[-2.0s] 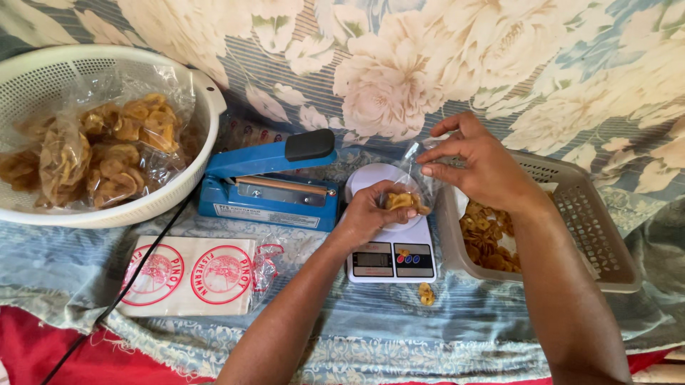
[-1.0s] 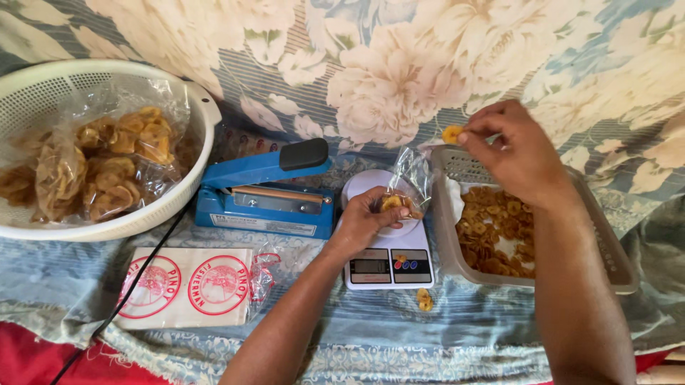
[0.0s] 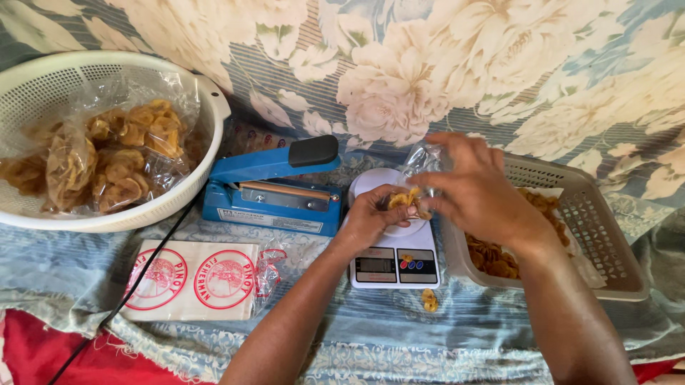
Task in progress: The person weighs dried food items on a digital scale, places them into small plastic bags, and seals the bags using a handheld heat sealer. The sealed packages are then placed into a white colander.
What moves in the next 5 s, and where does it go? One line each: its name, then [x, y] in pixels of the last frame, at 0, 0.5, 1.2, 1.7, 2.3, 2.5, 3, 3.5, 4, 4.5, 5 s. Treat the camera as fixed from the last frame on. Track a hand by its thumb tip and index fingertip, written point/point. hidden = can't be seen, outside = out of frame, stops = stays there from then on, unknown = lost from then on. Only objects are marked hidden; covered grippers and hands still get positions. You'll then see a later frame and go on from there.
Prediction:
small clear plastic bag of banana chips: [412, 190] [413, 192] [412, 192] [416, 195] [404, 197] [400, 195] [423, 191] [425, 193] [427, 196] [417, 190] [418, 205]
round yellow banana chip: hidden [478, 136] [437, 180] [422, 178] hidden hidden hidden hidden hidden hidden hidden
round yellow banana chip: hidden hidden hidden hidden hidden hidden [462, 157] [465, 169] [443, 179] hidden hidden
left hand: [411, 211]/[412, 194] [415, 211]/[413, 198] [411, 207]/[410, 195] [414, 213]/[415, 202] [411, 213]/[413, 199] [411, 210]/[413, 198] [414, 214]/[413, 195] [397, 192]/[417, 190] [397, 194]/[420, 190] [415, 219]/[407, 172] [422, 227]/[424, 204]
right hand: [429, 208]/[417, 187] [484, 137]/[478, 123] [437, 179]/[449, 170] [433, 181]/[429, 166] [406, 206]/[409, 193] [404, 209]/[407, 200] [471, 154]/[483, 152] [477, 168]/[483, 168] [452, 177]/[453, 170] [440, 165]/[428, 161] [472, 164]/[464, 152]

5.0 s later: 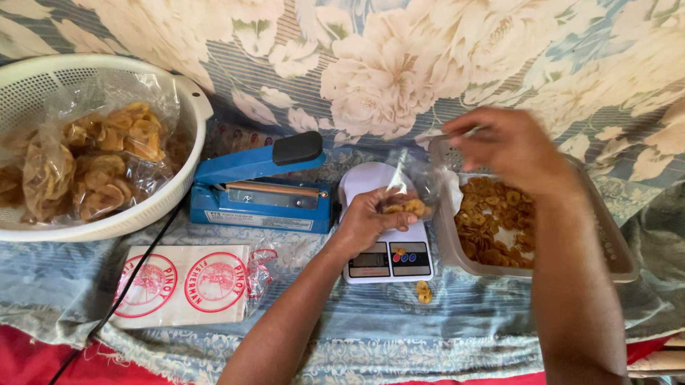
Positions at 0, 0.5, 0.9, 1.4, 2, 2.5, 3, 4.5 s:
small clear plastic bag of banana chips: [408, 196] [409, 190] [408, 189] [404, 187] [410, 189] [405, 191] [403, 189] [381, 195]
small clump of banana chips: hidden hidden hidden hidden [440, 147] [403, 190] hidden hidden
left hand: [412, 218]/[415, 195] [408, 210]/[409, 194] [406, 206]/[404, 191] [404, 205]/[403, 189] [406, 204]/[407, 190] [408, 210]/[408, 184] [409, 207]/[408, 183] [390, 199]/[365, 159]
right hand: [459, 152]/[451, 141] [484, 243]/[492, 238] [492, 194]/[484, 183] [493, 197]/[487, 193] [456, 151]/[452, 142] [421, 171]/[408, 158] [423, 159]/[410, 151] [409, 226]/[385, 181]

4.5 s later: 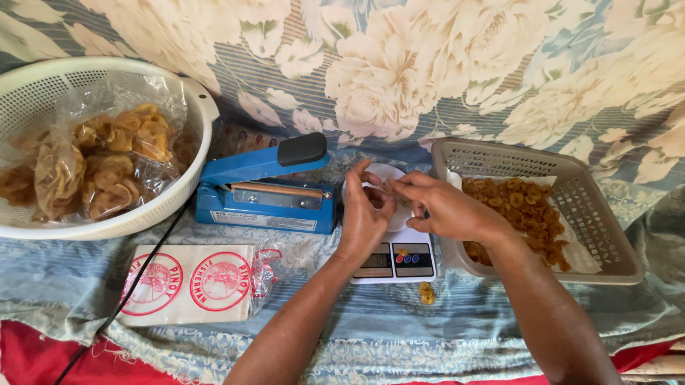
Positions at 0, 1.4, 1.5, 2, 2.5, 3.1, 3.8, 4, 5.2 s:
small clear plastic bag of banana chips: [385, 196] [398, 199] [400, 198] [399, 198] [398, 198] [394, 198] stops
left hand: [394, 200]/[369, 160] [392, 207]/[407, 190] [387, 212]/[405, 194] [382, 207]/[401, 190] [383, 204]/[400, 190] [379, 202]/[397, 182] [377, 203]/[394, 173] [375, 204]/[393, 171] [381, 209]/[375, 173]
right hand: [413, 227]/[389, 182] [468, 209]/[465, 189] [475, 210]/[472, 191] [488, 223]/[490, 215] [482, 209]/[498, 215] [497, 191]/[497, 187] [395, 200]/[395, 191] [410, 198]/[397, 183] [507, 219]/[508, 215]

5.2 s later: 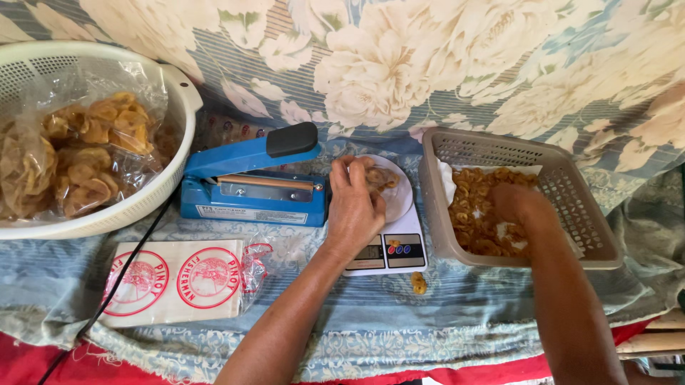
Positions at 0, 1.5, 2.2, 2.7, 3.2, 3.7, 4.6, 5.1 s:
right hand: [494, 207]/[495, 203] [483, 179]/[478, 180] [388, 204]/[391, 198] [478, 157]/[478, 152] [501, 189]/[488, 178] [492, 177]/[488, 173] [391, 221]/[390, 208] [443, 195]/[416, 186]

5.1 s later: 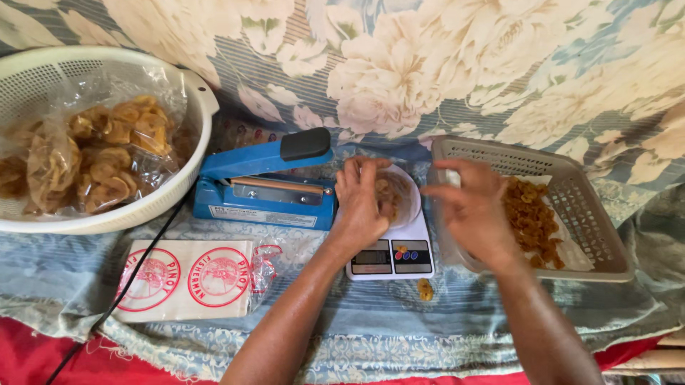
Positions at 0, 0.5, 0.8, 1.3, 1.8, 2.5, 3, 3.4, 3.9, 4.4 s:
yellow banana chip: hidden hidden hidden hidden hidden hidden hidden hidden [485, 206] [398, 217]
left hand: [381, 206]/[385, 162] [384, 194]/[382, 160] [387, 191]/[383, 160] [389, 195]/[386, 166] [387, 198]/[387, 168] [387, 197]/[389, 169] [386, 196]/[389, 168] [384, 194]/[385, 166] [379, 199]/[387, 166] [382, 210]/[386, 172]
right hand: [452, 203]/[425, 193] [493, 168]/[483, 162] [485, 182]/[485, 176] [485, 221]/[489, 186] [475, 220]/[469, 196] [507, 201]/[497, 182] [491, 211]/[490, 204] [478, 206]/[474, 198] [491, 211]/[491, 201] [398, 233]/[405, 226]

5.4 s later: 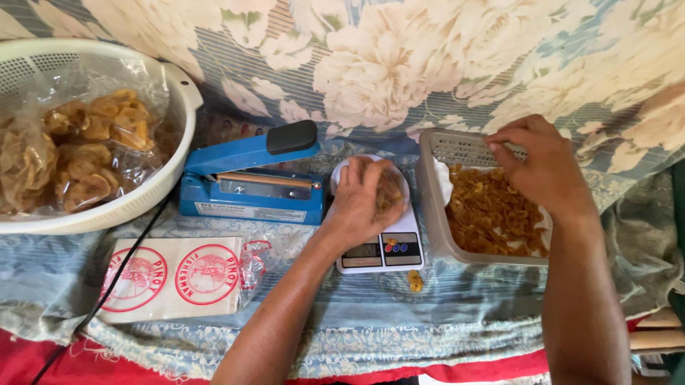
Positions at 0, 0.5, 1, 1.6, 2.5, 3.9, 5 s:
left hand: [400, 207]/[387, 162] [377, 170]/[371, 157] [382, 172]/[376, 159] [381, 171]/[377, 160] [377, 171]/[374, 159] [375, 204]/[376, 156] [364, 172]/[363, 149]
right hand: [495, 150]/[493, 140] [489, 195]/[467, 184] [463, 216]/[461, 183] [471, 190]/[468, 172] [466, 204]/[465, 201] [399, 209]/[383, 198] [378, 215]/[385, 201]

